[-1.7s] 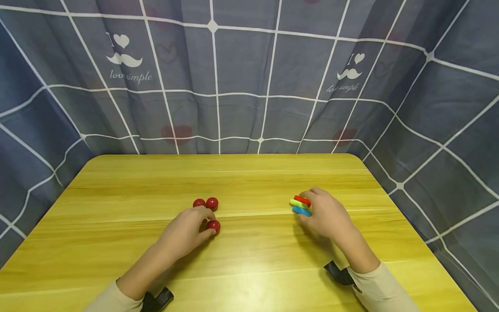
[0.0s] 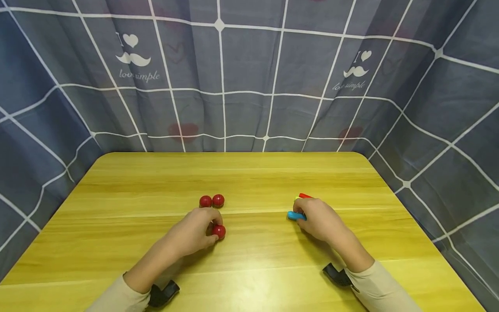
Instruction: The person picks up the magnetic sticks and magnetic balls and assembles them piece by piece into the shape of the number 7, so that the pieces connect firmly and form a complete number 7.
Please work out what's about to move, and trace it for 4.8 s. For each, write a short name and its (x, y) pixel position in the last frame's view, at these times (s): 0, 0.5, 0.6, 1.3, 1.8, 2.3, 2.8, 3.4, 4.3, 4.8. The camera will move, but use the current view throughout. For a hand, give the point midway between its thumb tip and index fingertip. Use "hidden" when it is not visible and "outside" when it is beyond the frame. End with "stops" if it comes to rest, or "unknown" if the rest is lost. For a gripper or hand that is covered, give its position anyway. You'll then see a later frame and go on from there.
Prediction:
blue magnetic stick: (296, 216) (284, 222) (281, 224) (263, 227) (246, 229) (240, 230) (235, 232) stops
right hand: (294, 220) (283, 226) (280, 228) (261, 231) (244, 233) (238, 234) (233, 237) (230, 233) (220, 201) (216, 204)

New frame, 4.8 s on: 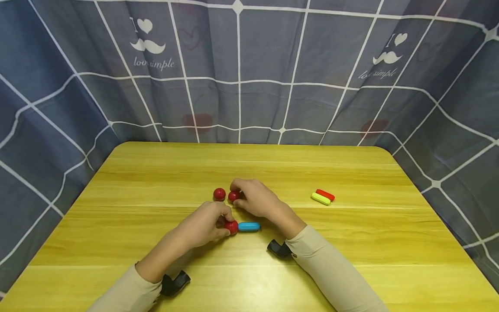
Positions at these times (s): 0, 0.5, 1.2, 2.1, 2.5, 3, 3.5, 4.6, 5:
red magnetic ball: (234, 197) (241, 200) (258, 211) (266, 226) stops
yellow-green magnetic stick: (320, 198) (320, 198) (320, 198) (320, 198) (320, 198) (320, 198) (315, 204) (298, 217) (290, 222)
right hand: (230, 198) (237, 203) (254, 213) (262, 231) (271, 224) (314, 199) (313, 205) (298, 221) (291, 226)

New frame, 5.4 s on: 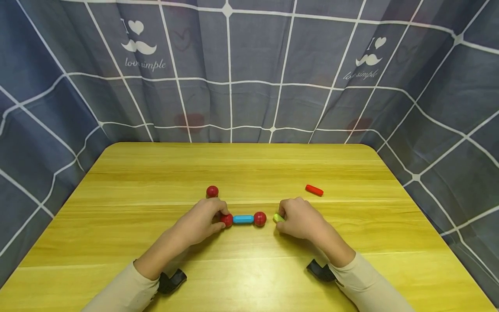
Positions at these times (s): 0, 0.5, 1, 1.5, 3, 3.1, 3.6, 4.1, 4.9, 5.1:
yellow-green magnetic stick: (279, 218) (278, 219) (271, 227) (265, 244) (259, 236) stops
right hand: (280, 225) (280, 225) (274, 236) (264, 248) (260, 238) (263, 235) (287, 199) (306, 188) (307, 197) (305, 198)

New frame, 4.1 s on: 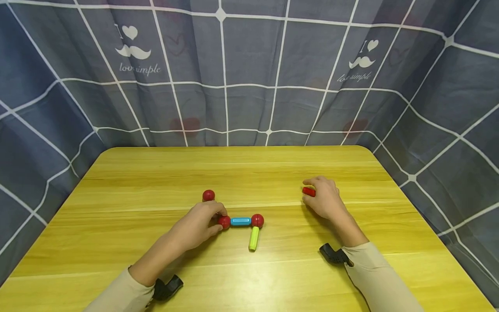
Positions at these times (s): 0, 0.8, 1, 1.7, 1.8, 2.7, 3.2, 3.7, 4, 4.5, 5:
red magnetic stick: (310, 192) (306, 197) (305, 199) (296, 205) (294, 207) (283, 230) (275, 245) (268, 257) (262, 262) (255, 260) (252, 259)
right hand: (303, 190) (303, 199) (302, 200) (295, 209) (293, 211) (282, 233) (275, 247) (269, 258) (263, 261) (256, 262) (255, 261)

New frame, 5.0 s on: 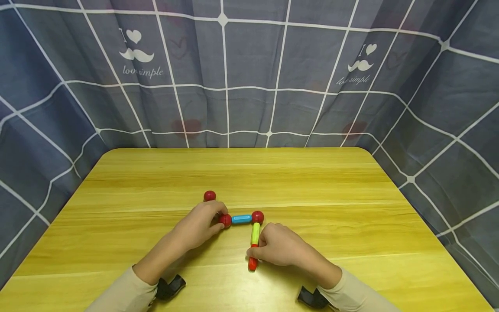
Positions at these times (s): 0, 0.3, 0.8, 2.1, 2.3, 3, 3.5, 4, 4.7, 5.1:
red magnetic ball: (210, 197) (210, 197) (210, 197) (210, 197) (210, 197) (208, 210) (211, 225) (220, 238) (234, 253) (241, 257)
yellow-green magnetic stick: (256, 234) (256, 233) (257, 232) hidden hidden (258, 221) stops
red magnetic stick: (253, 257) (252, 257) (251, 256) (250, 256) (250, 257) (251, 256) (250, 255) (250, 252) (249, 246) (250, 245)
left hand: (224, 224) (227, 224) (227, 222) (212, 203) (209, 196) (208, 213) (211, 230) (219, 245) (234, 260) (240, 265)
right hand: (256, 260) (256, 260) (256, 255) (246, 258) (247, 258) (247, 258) (246, 256) (246, 253) (246, 245) (246, 245)

